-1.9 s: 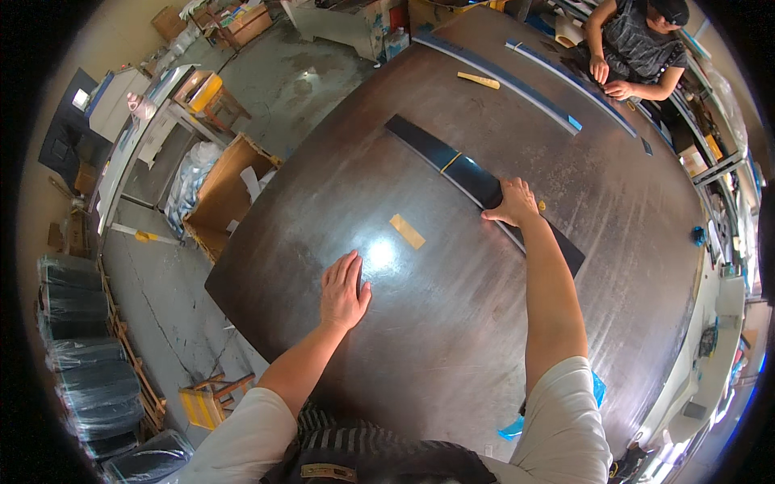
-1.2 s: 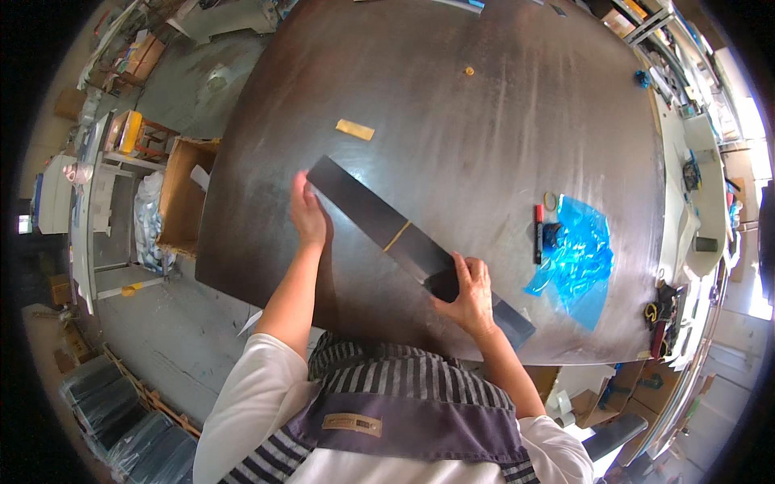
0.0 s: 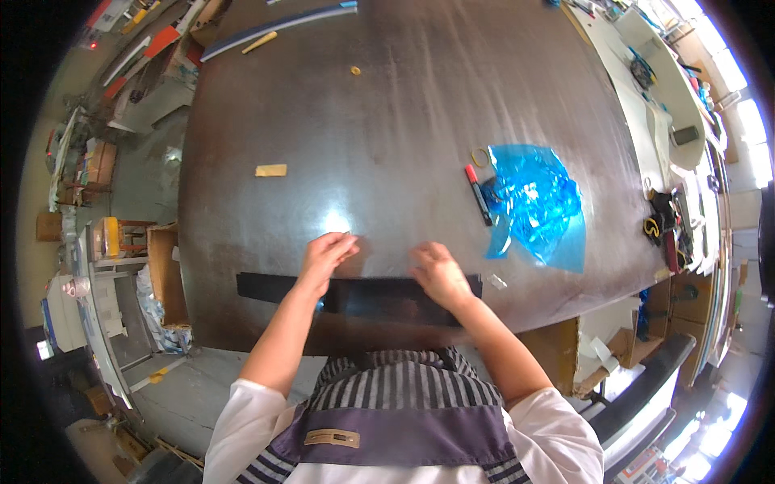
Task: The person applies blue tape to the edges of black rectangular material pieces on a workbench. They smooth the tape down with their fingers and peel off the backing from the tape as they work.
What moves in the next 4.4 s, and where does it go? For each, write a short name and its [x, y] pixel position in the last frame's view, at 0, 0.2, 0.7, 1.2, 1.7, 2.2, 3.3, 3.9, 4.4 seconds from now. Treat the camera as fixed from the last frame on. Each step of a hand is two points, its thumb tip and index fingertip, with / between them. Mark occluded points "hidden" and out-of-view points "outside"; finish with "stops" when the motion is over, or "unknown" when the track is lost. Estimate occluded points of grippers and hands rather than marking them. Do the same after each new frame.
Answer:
single black tapered strip: hidden hidden hidden hidden hidden hidden hidden [346, 239] [336, 198]
yellow rubber band: [354, 238] [353, 147] hidden hidden hidden hidden hidden hidden hidden
left hand: [351, 236]/[355, 241] [354, 144]/[357, 149] [358, 83]/[354, 80] [467, 255]/[467, 250] [473, 297]/[490, 281] [371, 328]/[376, 310] [341, 315]/[352, 276] [351, 230]/[358, 218] [400, 302]/[424, 284]
right hand: [413, 271]/[412, 252] [469, 207]/[466, 201] [477, 179]/[477, 169] [459, 227]/[452, 213] [621, 243]/[618, 240] [558, 261]/[555, 252] [463, 301]/[475, 289] [483, 275]/[487, 263] [495, 283]/[501, 277]

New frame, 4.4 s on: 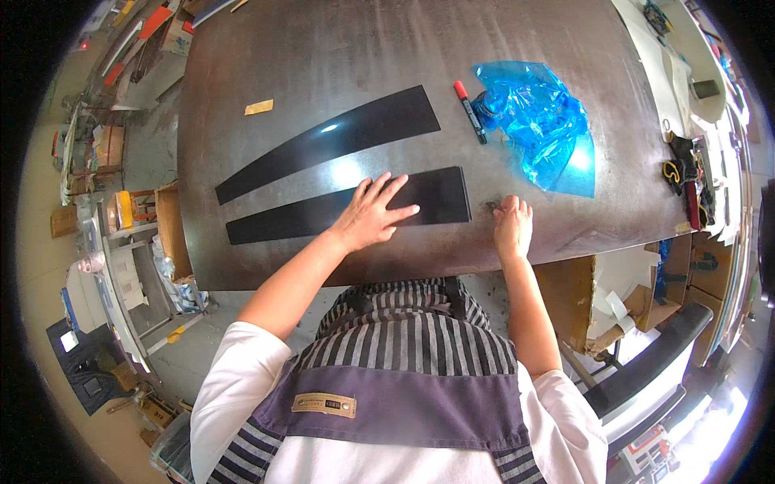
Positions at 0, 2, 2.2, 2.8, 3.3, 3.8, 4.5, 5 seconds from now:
small clear tape piece: [494, 206] [484, 215] [480, 217] [484, 208] [429, 215] [457, 204] [428, 211] [405, 216]
left hand: [392, 229]/[416, 209] [389, 221]/[408, 196] [378, 223]/[394, 195] [361, 222]/[372, 190] [360, 222]/[370, 189] [372, 223]/[381, 200] [369, 225]/[374, 203] [365, 220]/[370, 199]
right hand: [497, 213]/[504, 205] [480, 225]/[484, 217] [480, 226]/[484, 217] [487, 216]/[488, 210] [453, 221]/[451, 215] [459, 219]/[459, 212] [409, 229]/[408, 224] [412, 224]/[410, 213]

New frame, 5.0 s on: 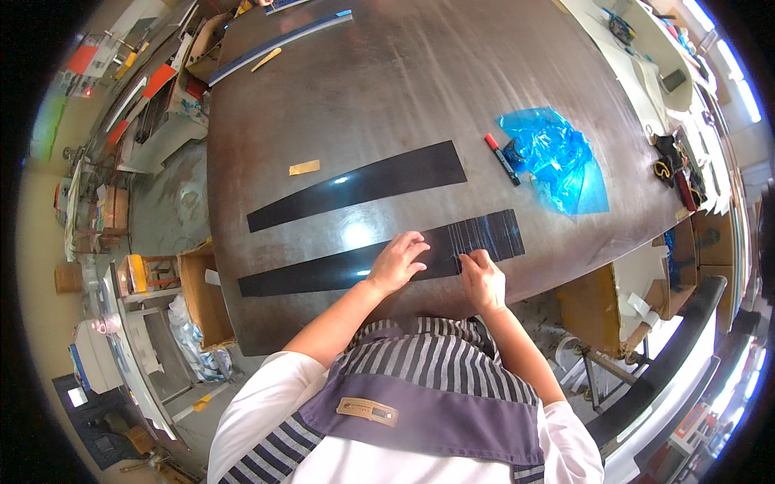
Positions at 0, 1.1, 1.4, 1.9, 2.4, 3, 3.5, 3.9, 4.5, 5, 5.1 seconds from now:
stack of black tapered strips: [375, 261] [378, 264] [379, 254] [371, 250] [382, 249] [377, 250] [377, 250] [394, 242] [387, 249] stops
small clear tape piece: [461, 258] [501, 267] [511, 246] [466, 233] [462, 229] [441, 240] [453, 237] [458, 235] [464, 232] [453, 241] [451, 243]
bunch of blue film strips: hidden hidden hidden hidden hidden hidden [437, 230] [375, 229] [426, 255] [432, 243] [434, 243]
left hand: [422, 268]/[426, 248] [412, 283]/[421, 249] [414, 271]/[425, 236] [422, 252]/[429, 225] [422, 252]/[425, 234] [425, 250]/[426, 230] [422, 250]/[428, 210] [365, 198]/[368, 200] [430, 257]/[431, 244] [425, 246]/[433, 212] [424, 245]/[434, 221]
right hand: [467, 265]/[464, 255] [507, 269]/[508, 265] [512, 252]/[512, 246] [474, 235]/[471, 231] [468, 232]/[464, 230] [449, 242]/[448, 239] [449, 251]/[447, 248] [460, 241]/[456, 236] [467, 233]/[467, 228] [452, 256]/[450, 251] [452, 259]/[449, 253]

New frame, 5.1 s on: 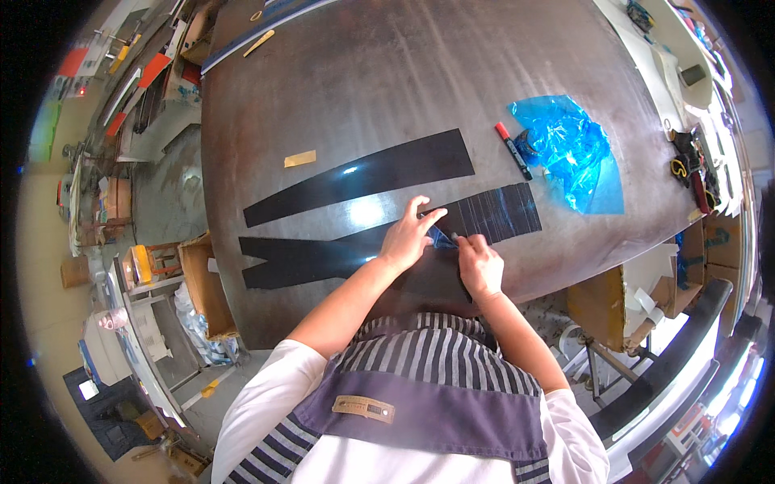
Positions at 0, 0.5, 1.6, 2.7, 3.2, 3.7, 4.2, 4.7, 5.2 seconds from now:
small clear tape piece: [457, 238] [478, 227] hidden [476, 227] [478, 226] [479, 226] [481, 226] [463, 241] [457, 244]
bunch of blue film strips: [438, 238] [405, 214] [434, 239] [422, 234] [429, 237] [433, 227] [408, 215] [430, 239] [441, 240]
left hand: [428, 240]/[439, 216] [415, 220]/[406, 209] [439, 244]/[430, 236] [428, 240]/[425, 233] [439, 240]/[433, 226] [424, 217]/[421, 212] [423, 223]/[416, 220] [440, 241]/[435, 229] [435, 232]/[438, 222]
right hand: [457, 256]/[454, 249] [481, 233]/[478, 226] [462, 245]/[464, 243] [481, 230]/[480, 227] [468, 244]/[469, 242] [469, 240]/[468, 236] [485, 227]/[483, 224] [472, 246]/[471, 246] [463, 252]/[461, 247]

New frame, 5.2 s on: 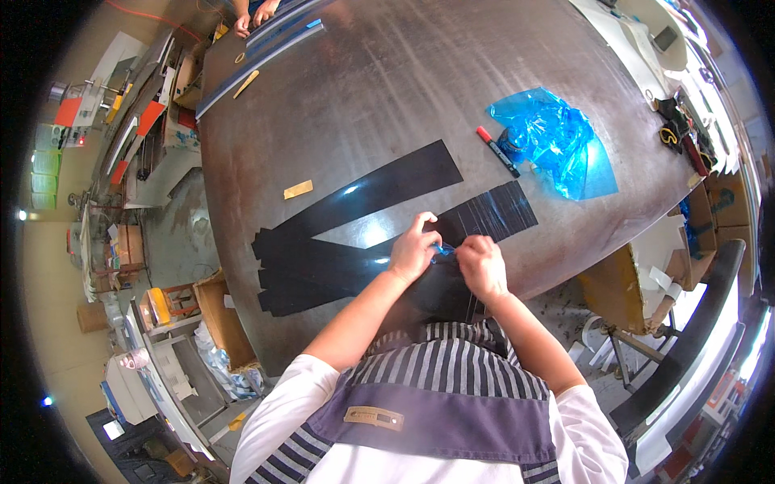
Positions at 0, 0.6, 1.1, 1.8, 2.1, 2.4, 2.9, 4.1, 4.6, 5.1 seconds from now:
small clear tape piece: [457, 250] [478, 228] hidden hidden hidden [484, 232] hidden [486, 224] hidden hidden
bunch of blue film strips: [441, 249] [425, 238] [438, 246] [447, 237] [449, 245] [422, 247] [436, 250] [446, 257] [445, 244] [454, 241]
left hand: [434, 243]/[435, 232] [435, 246]/[429, 239] [445, 248]/[440, 232] [444, 246]/[439, 231] [440, 242]/[442, 230] [428, 225]/[415, 213] [450, 250]/[444, 243] [453, 248]/[450, 244] [451, 244]/[443, 238] [450, 247]/[452, 234]
right hand: [463, 257]/[461, 253] [484, 230]/[483, 226] [476, 241]/[475, 237] [471, 254]/[470, 254] [478, 244]/[476, 239] [485, 234]/[485, 228] [487, 230]/[486, 226] [488, 227]/[484, 223] [477, 247]/[474, 244] [480, 247]/[478, 241]

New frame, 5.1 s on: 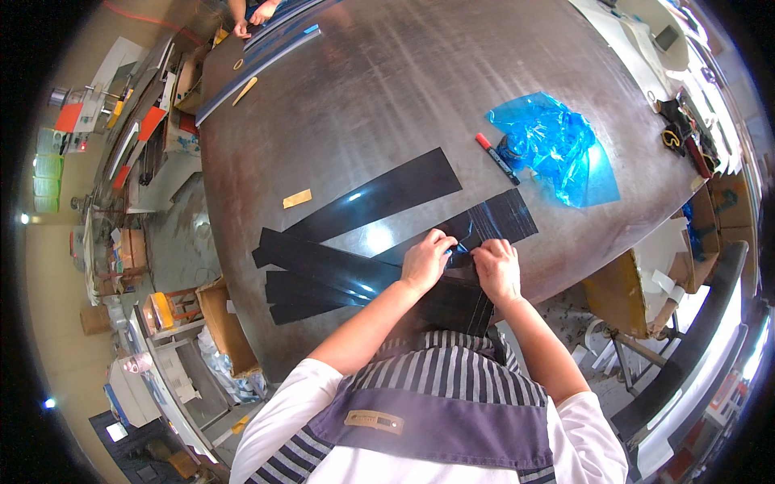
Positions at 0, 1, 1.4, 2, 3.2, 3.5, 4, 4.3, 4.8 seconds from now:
stack of black tapered strips: [394, 266] [399, 270] [402, 264] [402, 264] [402, 264] [402, 264] [413, 267] [412, 271] [410, 277]
small clear tape piece: hidden [482, 240] [522, 229] stops
bunch of blue film strips: [454, 249] [424, 240] [418, 246] [400, 261] [234, 390] [281, 357] [292, 324] stops
left hand: [450, 255]/[452, 242] [434, 240]/[423, 228] [422, 232]/[417, 227] [395, 241]/[397, 231] [279, 347]/[282, 350] [365, 332]/[359, 313] [391, 293]/[386, 262] [390, 293]/[383, 265] [388, 297]/[368, 253]
right hand: [480, 256]/[478, 250] [488, 241]/[487, 237] [520, 235]/[525, 221] [460, 282]/[447, 257] [478, 273]/[466, 243] [471, 271]/[462, 238] [468, 278]/[453, 245] [469, 223]/[456, 204] [466, 226]/[458, 212]

